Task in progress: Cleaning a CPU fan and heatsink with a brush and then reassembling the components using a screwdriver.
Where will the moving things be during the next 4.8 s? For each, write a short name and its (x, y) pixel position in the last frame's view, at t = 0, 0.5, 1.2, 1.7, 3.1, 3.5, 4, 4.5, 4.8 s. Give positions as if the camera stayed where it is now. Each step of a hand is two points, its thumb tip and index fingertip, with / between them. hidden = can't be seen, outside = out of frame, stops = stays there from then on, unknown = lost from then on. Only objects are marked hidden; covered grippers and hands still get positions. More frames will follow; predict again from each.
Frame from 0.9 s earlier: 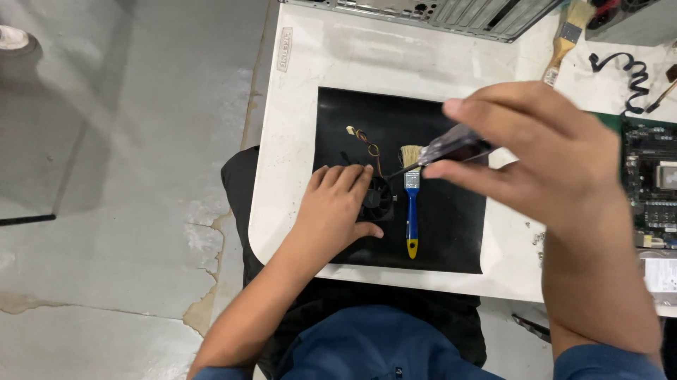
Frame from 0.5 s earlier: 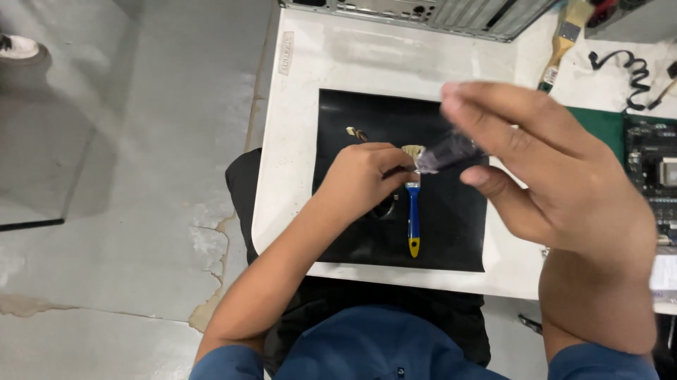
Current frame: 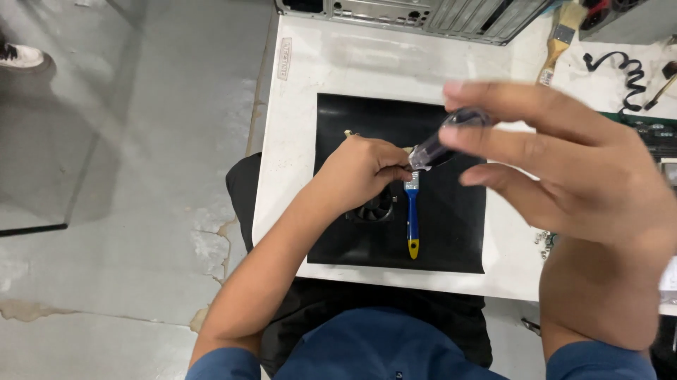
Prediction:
screwdriver with translucent dark handle: (432, 153) (431, 151) (433, 165) (433, 155) (478, 175) (469, 171) (465, 158) (466, 177) (439, 202)
left hand: (407, 176)/(407, 176) (406, 178)/(410, 174) (379, 217)/(382, 171) (369, 224)/(373, 173) (371, 223)/(375, 172) (370, 224)/(375, 175) (354, 234)/(374, 172) (349, 222)/(364, 171) (366, 226)/(353, 169)
right hand: (472, 165)/(453, 131) (484, 155)/(455, 142) (456, 175)/(444, 138) (428, 154)/(457, 124) (506, 188)/(463, 194) (487, 161)/(449, 176) (476, 166)/(457, 149) (536, 155)/(541, 180) (404, 198)/(417, 210)

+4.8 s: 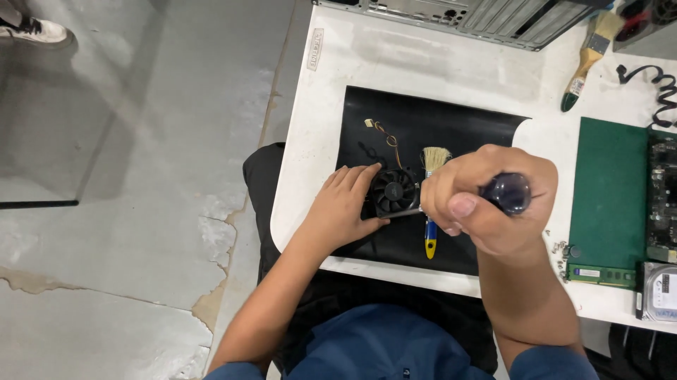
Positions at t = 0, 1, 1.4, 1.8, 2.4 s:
screwdriver with translucent dark handle: (489, 197) (425, 224) (419, 233) (460, 228) (451, 229)
left hand: (386, 222)/(379, 164) (398, 225)/(387, 213) (398, 238)/(397, 226) (394, 221)/(399, 220) (375, 225)/(389, 182)
right hand: (453, 191)/(462, 205) (442, 258)/(410, 205) (430, 260)/(426, 235) (479, 280)/(434, 251) (458, 231)/(447, 208)

